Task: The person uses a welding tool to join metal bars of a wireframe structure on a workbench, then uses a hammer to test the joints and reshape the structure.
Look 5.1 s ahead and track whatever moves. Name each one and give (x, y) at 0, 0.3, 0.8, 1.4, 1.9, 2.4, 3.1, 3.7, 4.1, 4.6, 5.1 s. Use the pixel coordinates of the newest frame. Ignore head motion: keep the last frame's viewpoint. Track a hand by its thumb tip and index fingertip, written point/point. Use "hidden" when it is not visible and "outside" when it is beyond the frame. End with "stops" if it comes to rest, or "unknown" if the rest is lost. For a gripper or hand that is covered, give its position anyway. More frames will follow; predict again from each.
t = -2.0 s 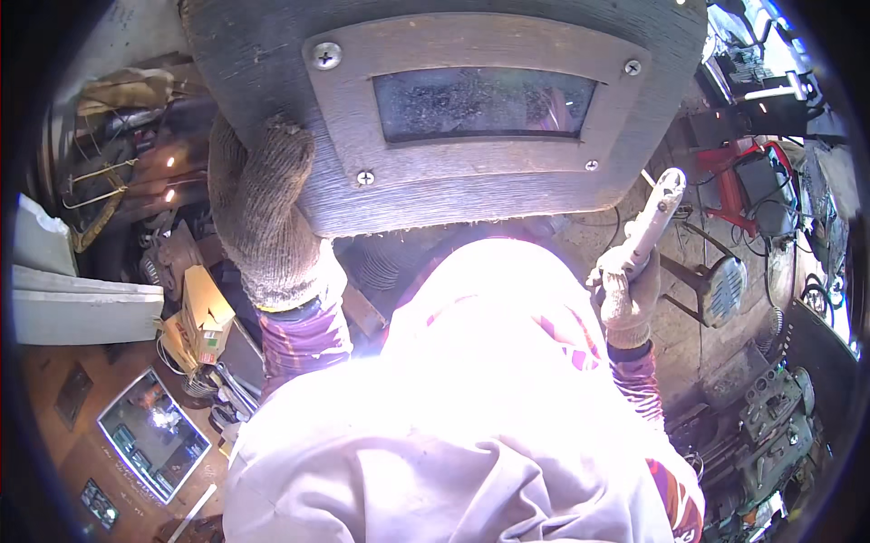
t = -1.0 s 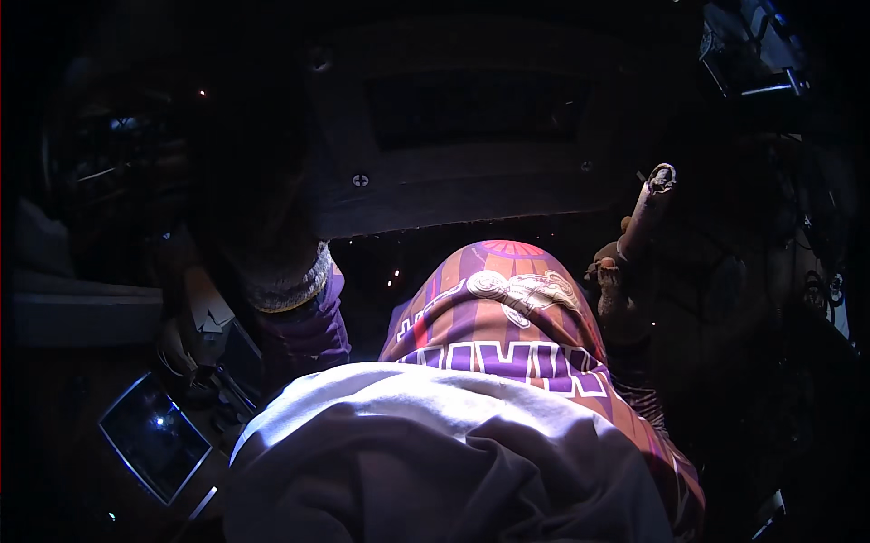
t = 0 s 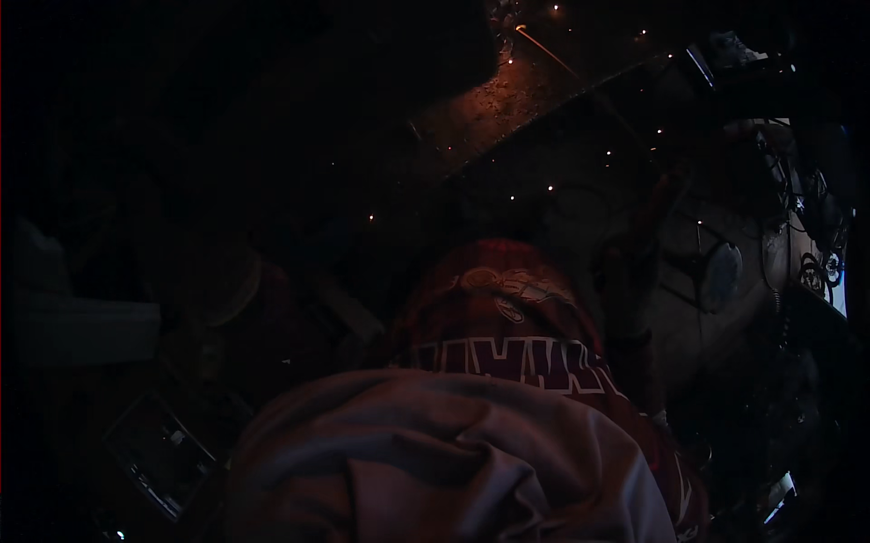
handheld welding shield: (258, 81) (240, 43) (243, 48) (257, 49) (326, 64) (454, 111) (505, 120) (502, 120) stops
welding electrode holder with rod: (650, 217) (654, 219) (641, 208) (621, 199) (606, 214) stops
left hand: (133, 209)/(135, 157) (133, 172)/(152, 113) (162, 155)/(167, 127) (181, 150)/(186, 122) (217, 144)/(226, 100) (297, 143)/(276, 101) (332, 136)/(328, 102) (340, 151)/(326, 120) (342, 153)/(324, 116) (349, 160)/(335, 130) (313, 176)/(295, 130)
right hand: (608, 250)/(617, 227) (619, 253)/(633, 226) (609, 242)/(623, 219) (586, 232)/(602, 210) (569, 244)/(589, 223) (568, 242)/(585, 223) (574, 241)/(590, 223) (573, 241)/(593, 221) (573, 242)/(590, 220) (573, 240)/(589, 219) (569, 238)/(590, 212)

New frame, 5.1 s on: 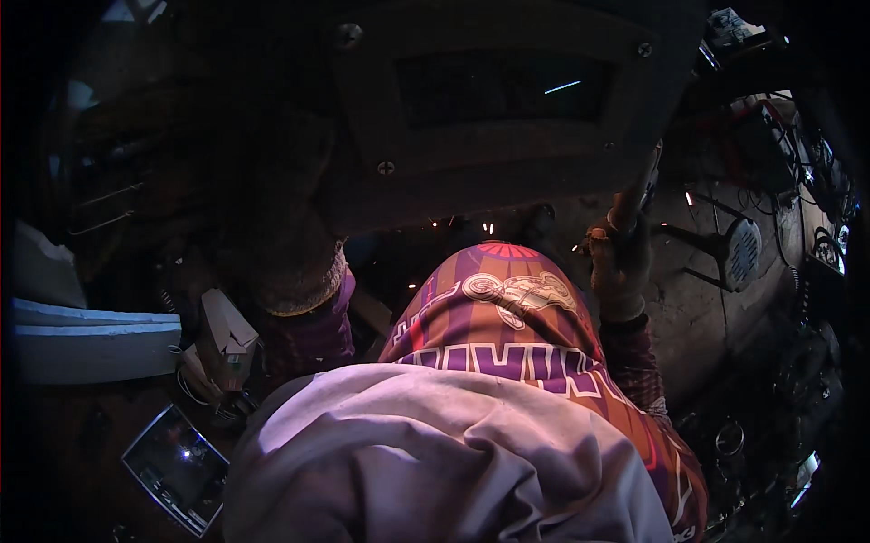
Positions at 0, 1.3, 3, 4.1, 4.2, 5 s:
handheld welding shield: (502, 90) (216, 68) (477, 87) (280, 75) (238, 66) (219, 69)
welding electrode holder with rod: (633, 200) (632, 197) (624, 191) (640, 196) (642, 196) (617, 183)
left hand: (278, 180)/(253, 127) (136, 180)/(137, 157) (301, 159)/(275, 127) (167, 187)/(144, 163) (152, 193)/(132, 169) (131, 185)/(136, 160)
right hand: (596, 231)/(615, 199) (594, 235)/(608, 216) (584, 230)/(598, 215) (599, 229)/(611, 198) (597, 230)/(610, 198) (576, 228)/(601, 201)

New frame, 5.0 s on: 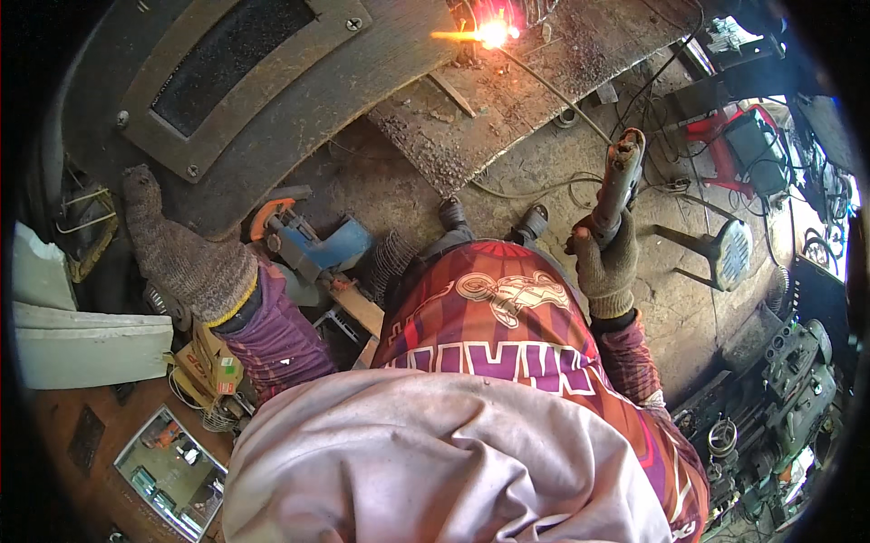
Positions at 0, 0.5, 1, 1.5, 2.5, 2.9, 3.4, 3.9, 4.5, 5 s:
handheld welding shield: (231, 62) (345, 55) (486, 97) (484, 99) (449, 83) (202, 75) (206, 73) (213, 49) (257, 30) (384, 93)
welding electrode holder with rod: (616, 187) (615, 186) (618, 193) (616, 194) (635, 192) (628, 202) (604, 202) (581, 201) (560, 209) (552, 228)
left hand: (138, 178)/(141, 153) (191, 141)/(178, 93) (285, 160)/(265, 116) (273, 166)/(233, 116) (273, 158)/(202, 114) (153, 184)/(118, 177) (128, 191)/(133, 158) (129, 151)/(140, 114) (149, 110)/(164, 76) (243, 126)/(233, 105)
right hand: (576, 230)/(599, 204) (577, 231)/(597, 204) (578, 230)/(598, 206) (580, 228)/(596, 202) (591, 226)/(608, 201) (583, 239)/(600, 215) (562, 248)/(587, 223) (533, 242)/(562, 222) (509, 242)/(540, 228) (509, 246)/(537, 233)

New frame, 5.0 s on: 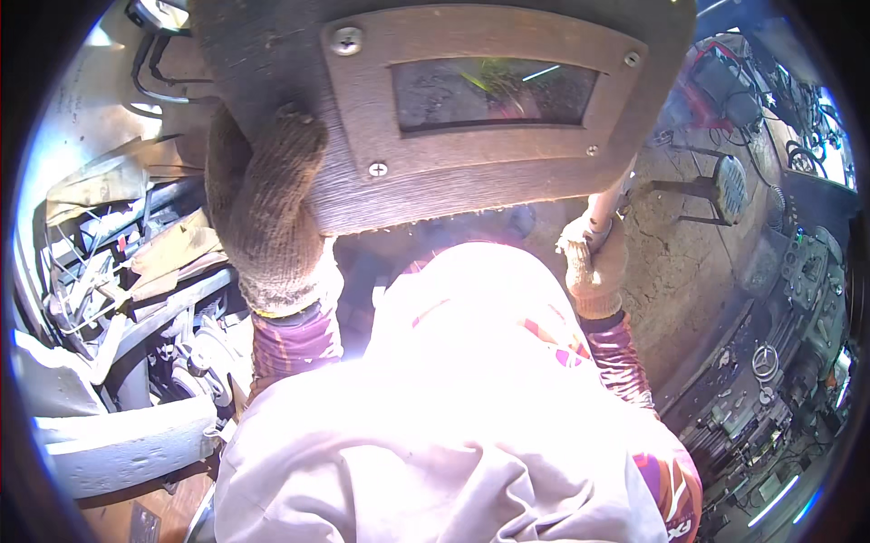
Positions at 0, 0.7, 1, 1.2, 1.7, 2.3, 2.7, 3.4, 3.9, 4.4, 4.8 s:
handheld welding shield: (492, 95) (497, 109) (494, 110) (494, 108) (438, 96) (219, 57) (232, 51) (454, 96) (461, 90) (438, 89) (432, 91)
welding electrode holder with rod: (602, 206) (597, 214) (599, 210) (600, 211) (632, 200) (597, 207) (577, 198) (572, 222) stops
left hand: (307, 147)/(300, 117) (273, 155)/(267, 124) (297, 175)/(290, 129) (291, 166)/(283, 124) (250, 170)/(220, 128) (126, 164)/(133, 136) (132, 153)/(144, 114) (258, 117)/(234, 78) (276, 112)/(250, 61) (286, 137)/(269, 103) (276, 133)/(257, 98)
right hand: (570, 232)/(587, 214) (572, 226)/(582, 216) (572, 226)/(588, 209) (571, 225)/(586, 207) (591, 229)/(604, 211) (551, 244)/(564, 228) (534, 238)/(554, 221) (540, 239)/(559, 220) (540, 239)/(559, 217) (536, 235)/(558, 211) (535, 233)/(555, 214)

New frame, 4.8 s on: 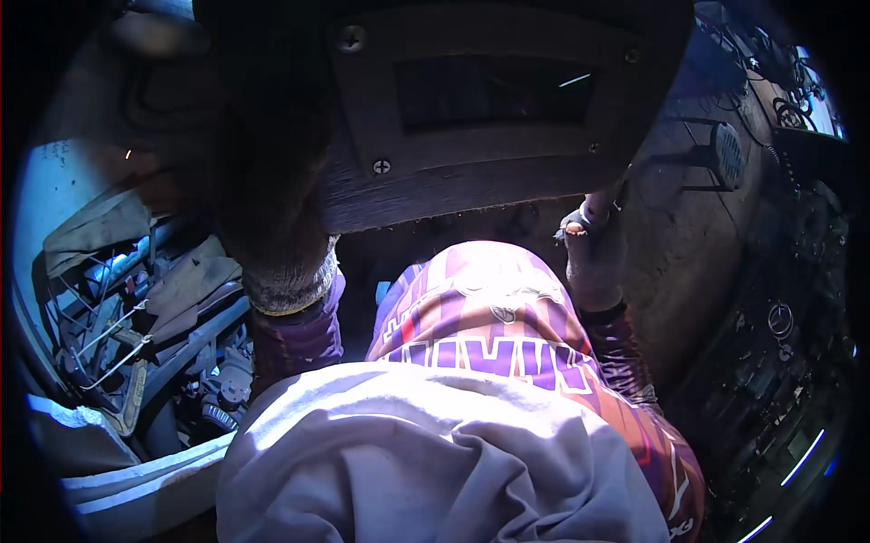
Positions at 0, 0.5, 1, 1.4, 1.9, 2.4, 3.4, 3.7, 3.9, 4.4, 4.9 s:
handheld welding shield: (493, 94) (277, 58) (205, 37) (193, 28) (195, 75) (183, 76) (273, 59) (268, 67) (245, 82) (484, 23) (579, 19)
welding electrode holder with rod: (598, 205) (644, 199) (635, 207) (640, 179) (662, 129) (660, 89) (625, 40) (616, 61) (616, 61) (609, 63) (635, 86)
left hand: (321, 144)/(296, 105) (201, 154)/(168, 116) (115, 177)/(123, 135) (106, 172)/(119, 121) (135, 237)/(140, 171) (136, 229)/(144, 174) (235, 186)/(206, 169) (212, 202)/(198, 171) (201, 220)/(193, 184) (418, 64)/(306, 63) (492, 52)/(434, 26)
right hand: (568, 223)/(582, 203) (606, 232)/(619, 201) (600, 242)/(607, 223) (611, 216)/(615, 198) (651, 168)/(645, 147) (655, 127)/(644, 108) (646, 76)/(620, 63) (633, 103)/(616, 85) (632, 106)/(616, 89) (624, 108)/(613, 86) (634, 101)/(620, 85)

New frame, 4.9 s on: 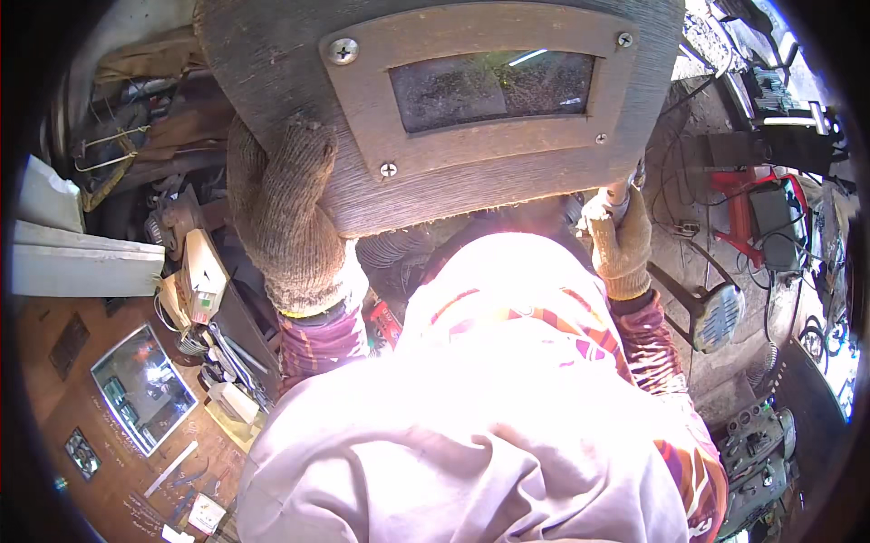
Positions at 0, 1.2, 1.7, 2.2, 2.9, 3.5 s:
handheld welding shield: (491, 92) (492, 93) (488, 91) (158, 80) (196, 69) (210, 57)
welding electrode holder with rod: (616, 194) (615, 195) (617, 196) (656, 164) (647, 152) (637, 142)
left hand: (301, 127)/(285, 90) (323, 154)/(296, 114) (290, 154)/(259, 116) (162, 179)/(125, 173) (146, 189)/(148, 168) (153, 177)/(159, 160)
right hand: (595, 207)/(605, 183) (589, 203)/(601, 174) (596, 200)/(601, 175) (632, 205)/(635, 175) (622, 199)/(626, 178) (611, 190)/(624, 169)

